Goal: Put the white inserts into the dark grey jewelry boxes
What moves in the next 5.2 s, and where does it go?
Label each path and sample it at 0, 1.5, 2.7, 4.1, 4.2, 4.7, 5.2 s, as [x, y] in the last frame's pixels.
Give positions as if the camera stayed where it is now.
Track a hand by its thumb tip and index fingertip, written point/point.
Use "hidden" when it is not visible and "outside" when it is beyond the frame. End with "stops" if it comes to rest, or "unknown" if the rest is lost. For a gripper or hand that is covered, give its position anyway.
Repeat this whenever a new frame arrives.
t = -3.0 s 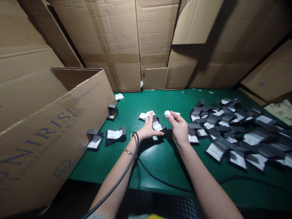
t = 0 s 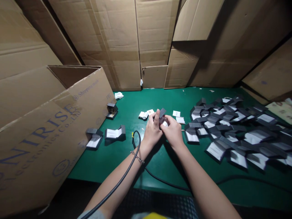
dark grey jewelry box: [162, 117] [156, 116] hidden [157, 119] [158, 119] [154, 115] [155, 115]
white insert: [164, 123] [158, 119] [158, 122] [158, 123] [158, 123] [155, 118] [156, 118]
left hand: [159, 125]/[157, 109] [160, 124]/[148, 105] unknown
right hand: [160, 123]/[160, 117] [159, 120]/[159, 117] [160, 124]/[159, 124] [164, 125]/[160, 124] [164, 124]/[161, 124] [164, 125]/[157, 118] [163, 125]/[156, 120]

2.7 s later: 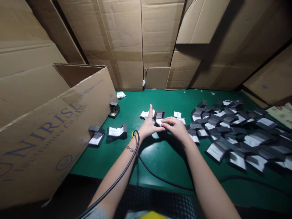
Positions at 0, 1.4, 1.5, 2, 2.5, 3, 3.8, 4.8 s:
right hand: [162, 124]/[160, 123] [165, 125]/[162, 124] [165, 124]/[162, 124] [165, 125]/[159, 118] [164, 125]/[157, 120] [165, 126]/[157, 119] [167, 125]/[158, 119] [163, 130]/[155, 123]

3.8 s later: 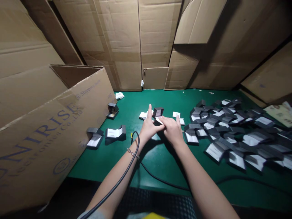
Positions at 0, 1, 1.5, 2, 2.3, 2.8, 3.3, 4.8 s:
dark grey jewelry box: [158, 116] [158, 119] [160, 128] [168, 130] [172, 131] [171, 131] hidden [176, 131]
dark grey jewelry box: [112, 110] [112, 110] [112, 110] [112, 110] [112, 110] [116, 112] [156, 113] [153, 119]
left hand: [164, 126]/[148, 104] [160, 129]/[153, 109] [164, 133]/[166, 131] unknown
right hand: [166, 125]/[157, 119] [162, 131]/[154, 124] [165, 127]/[158, 129] [143, 127]/[140, 122] [120, 118]/[117, 114] [116, 113]/[114, 112] [158, 110]/[155, 107] [186, 128]/[181, 130]

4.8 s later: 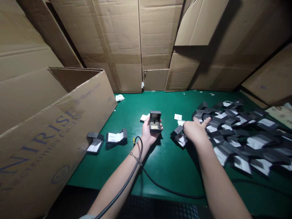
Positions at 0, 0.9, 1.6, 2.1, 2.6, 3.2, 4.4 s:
dark grey jewelry box: [155, 122] [155, 122] [152, 122] [155, 123] [153, 122] [159, 123] [163, 128]
white insert: [181, 123] [182, 123] [176, 112] [156, 124] [156, 122] [158, 125] hidden
left hand: [150, 117]/[158, 118] [150, 117]/[157, 117] [148, 117]/[155, 117] [149, 117]/[155, 118] [148, 115]/[154, 116] [154, 117]/[160, 119] [159, 119]/[163, 119]
right hand: [189, 132]/[183, 133] [190, 130]/[182, 131] [176, 120]/[171, 117] [161, 131]/[155, 131] [161, 129]/[156, 129] [162, 127]/[159, 127] [162, 130]/[160, 132]

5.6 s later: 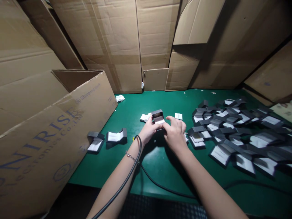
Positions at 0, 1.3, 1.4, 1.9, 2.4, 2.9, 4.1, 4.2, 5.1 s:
dark grey jewelry box: [158, 120] [154, 120] [156, 120] [153, 120] [151, 121] [151, 121] [148, 118] stops
left hand: [164, 125]/[160, 116] [163, 126]/[161, 121] [164, 125]/[162, 121] [159, 119]/[158, 118] [155, 119]/[154, 120] [153, 119]/[153, 118] [150, 117]/[150, 115] [148, 117]/[148, 115] [148, 118]/[148, 117]
right hand: [167, 129]/[161, 127] [158, 129]/[156, 122] [156, 130]/[157, 122] [157, 131]/[156, 128] [157, 133]/[153, 128] [157, 129]/[158, 116] [151, 123]/[149, 117] unknown

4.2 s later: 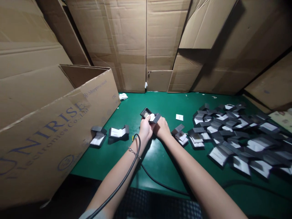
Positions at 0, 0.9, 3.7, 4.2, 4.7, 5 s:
dark grey jewelry box: [150, 117] [149, 117] [156, 120] [148, 116] [144, 115] [149, 117]
white insert: hidden hidden [163, 125] [158, 116] [154, 115] [159, 118]
left hand: [151, 116]/[151, 114] [150, 116]/[150, 115] [156, 120]/[159, 119] [149, 115]/[151, 113] [145, 115]/[148, 112] [150, 117]/[152, 115]

